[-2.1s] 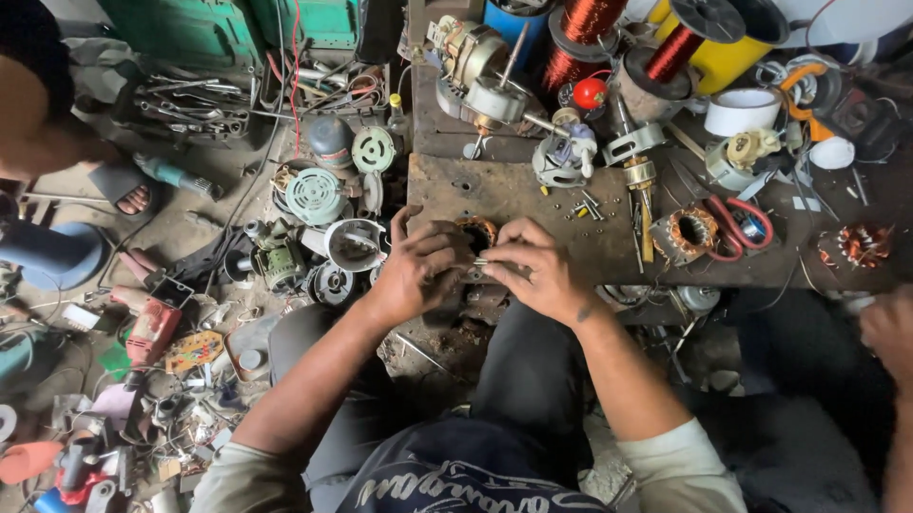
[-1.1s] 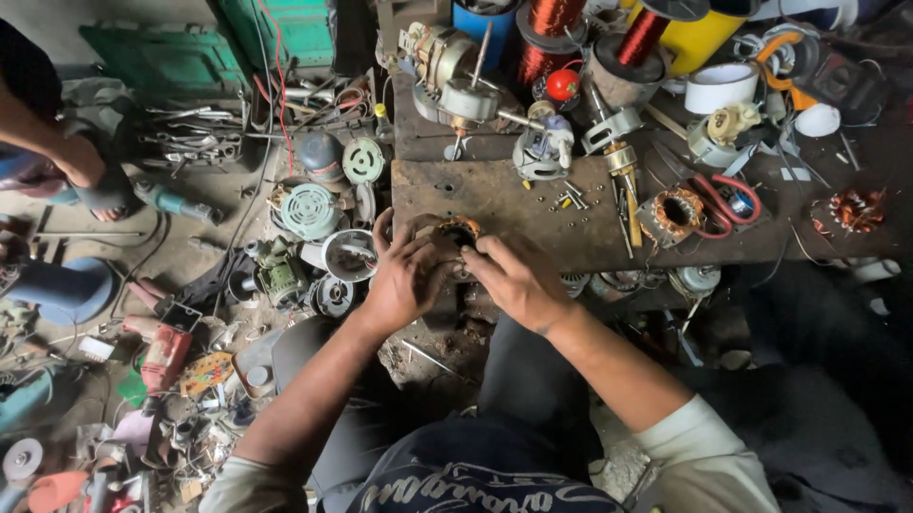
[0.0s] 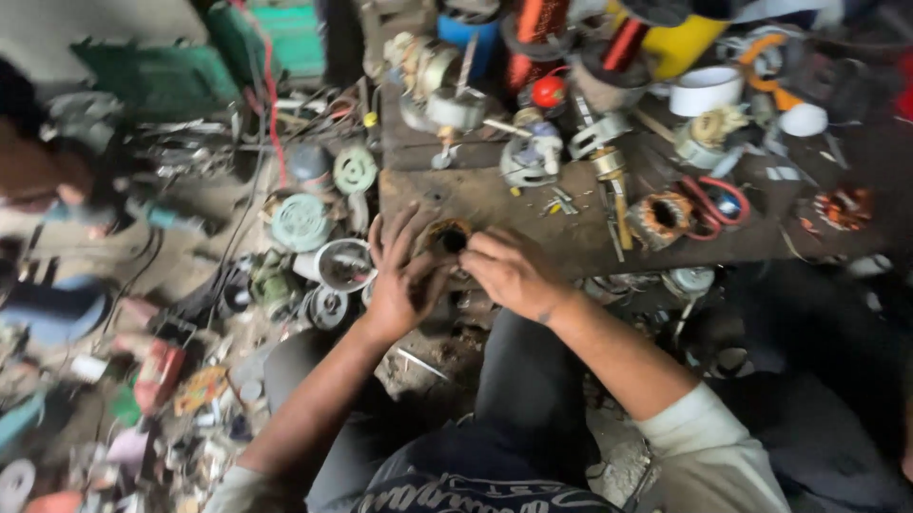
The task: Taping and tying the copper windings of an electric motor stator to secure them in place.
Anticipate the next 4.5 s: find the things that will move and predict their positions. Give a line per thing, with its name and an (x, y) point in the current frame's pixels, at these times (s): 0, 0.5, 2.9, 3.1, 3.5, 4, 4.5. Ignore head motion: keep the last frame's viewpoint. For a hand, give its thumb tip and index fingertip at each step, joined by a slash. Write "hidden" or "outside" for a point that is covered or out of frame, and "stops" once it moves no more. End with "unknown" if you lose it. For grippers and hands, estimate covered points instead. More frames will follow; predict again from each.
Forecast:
copper-wound stator with lead wires: (448, 239) (442, 226) (517, 224) stops
right hand: (461, 258)/(463, 265) (471, 257)/(464, 241) outside unknown

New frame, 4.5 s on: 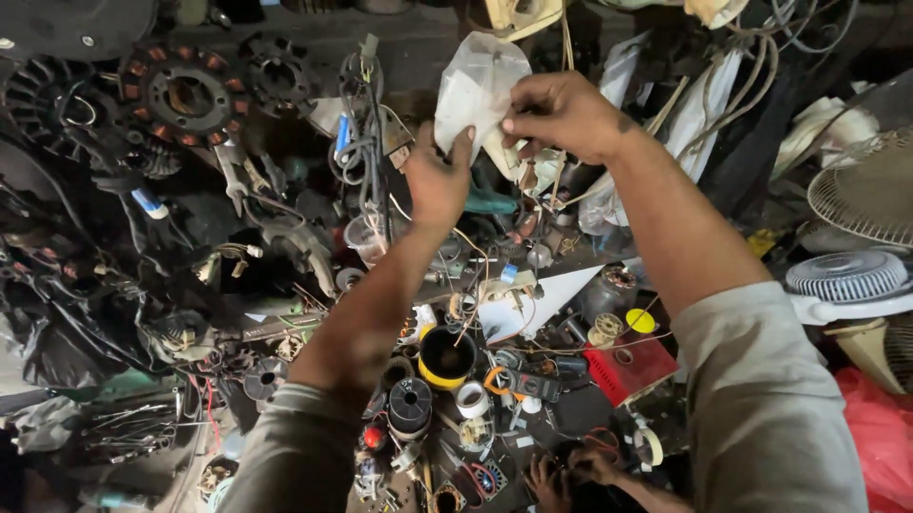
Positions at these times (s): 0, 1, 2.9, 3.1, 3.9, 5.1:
clear plastic bag of cable ties: (478, 93) (503, 105) hidden hidden hidden hidden
white cable tie: hidden (575, 93) outside outside outside outside
white cable tie: hidden (570, 84) outside outside outside outside
left hand: (470, 138)/(455, 129) (481, 171)/(462, 150) outside outside outside outside
right hand: (511, 129)/(504, 112) (603, 100)/(602, 97) outside outside outside outside

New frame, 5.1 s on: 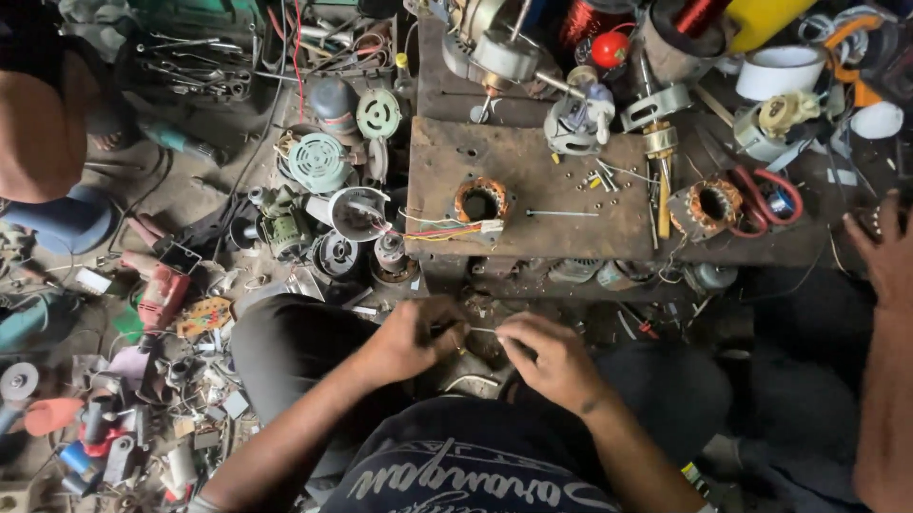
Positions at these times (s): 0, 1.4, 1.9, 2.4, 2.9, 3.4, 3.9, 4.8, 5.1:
white cable tie: (482, 329) (484, 243) (503, 232) (503, 226) (504, 227) (499, 226) stops
left hand: (462, 334)/(467, 321) (489, 209)/(494, 207) (495, 218)/(503, 213) (489, 215)/(498, 216) (491, 217)/(499, 216) (499, 220)/(504, 217) (496, 224)/(503, 214) (482, 228)/(478, 229) (485, 233)/(481, 230)
right hand: (504, 336)/(492, 335) (483, 269)/(483, 262) (508, 240)/(512, 231) (508, 231)/(517, 228) (509, 228)/(514, 227) (513, 224)/(506, 220) (517, 220)/(510, 217) (504, 232)/(498, 212) (508, 229)/(495, 215)

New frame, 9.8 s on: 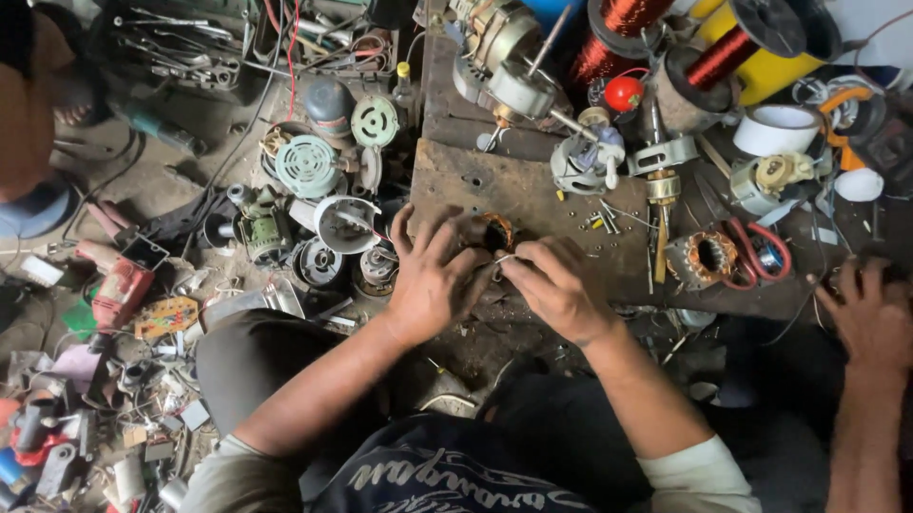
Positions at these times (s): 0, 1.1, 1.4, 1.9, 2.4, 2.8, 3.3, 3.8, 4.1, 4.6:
white cable tie: (585, 256) (585, 256) (585, 256) (561, 248) (581, 234) (548, 247) (572, 229) (583, 269) (633, 290) (540, 332)
left hand: (497, 263)/(484, 259) (480, 259)/(477, 257) (488, 266)/(480, 252) (503, 258)/(482, 245) (506, 262)/(485, 247) (508, 256)/(497, 249) (508, 256)/(508, 238) (509, 255)/(515, 245) (492, 282)/(487, 246) (499, 337)/(495, 335)
right hand: (501, 266)/(498, 263) (498, 240)/(484, 247) (577, 234)/(568, 222) (550, 252)/(549, 241) (558, 237)/(551, 231) (515, 259)/(503, 243) (511, 237)/(502, 223) (533, 251)/(516, 225) (625, 266)/(569, 261) (529, 342)/(519, 332)

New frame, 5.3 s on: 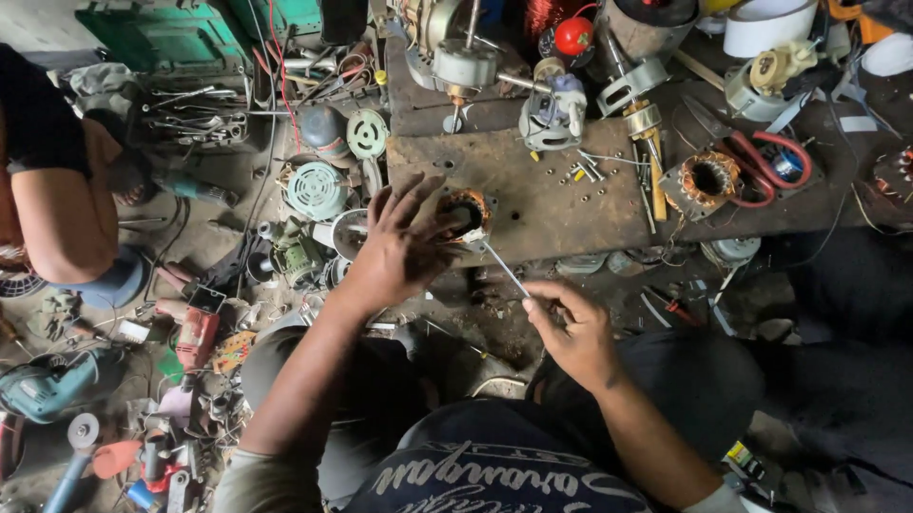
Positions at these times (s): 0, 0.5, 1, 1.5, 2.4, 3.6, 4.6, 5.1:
white cable tie: (506, 269) (495, 276) (495, 272) (496, 274) (494, 275) (482, 272) (484, 269) (469, 248)
left hand: (454, 255)/(460, 225) (455, 258)/(463, 215) (451, 225)/(458, 223) (457, 226)/(457, 223) (459, 225)/(462, 231) (463, 234)/(461, 231) (471, 230)/(467, 233) (453, 215)/(446, 220)
right hand: (526, 300)/(521, 287) (518, 309)/(515, 302) (522, 308)/(521, 300) (522, 308)/(524, 298) (512, 310)/(516, 306) (479, 296)/(491, 278) (495, 287)/(491, 298) (480, 273)/(485, 259)

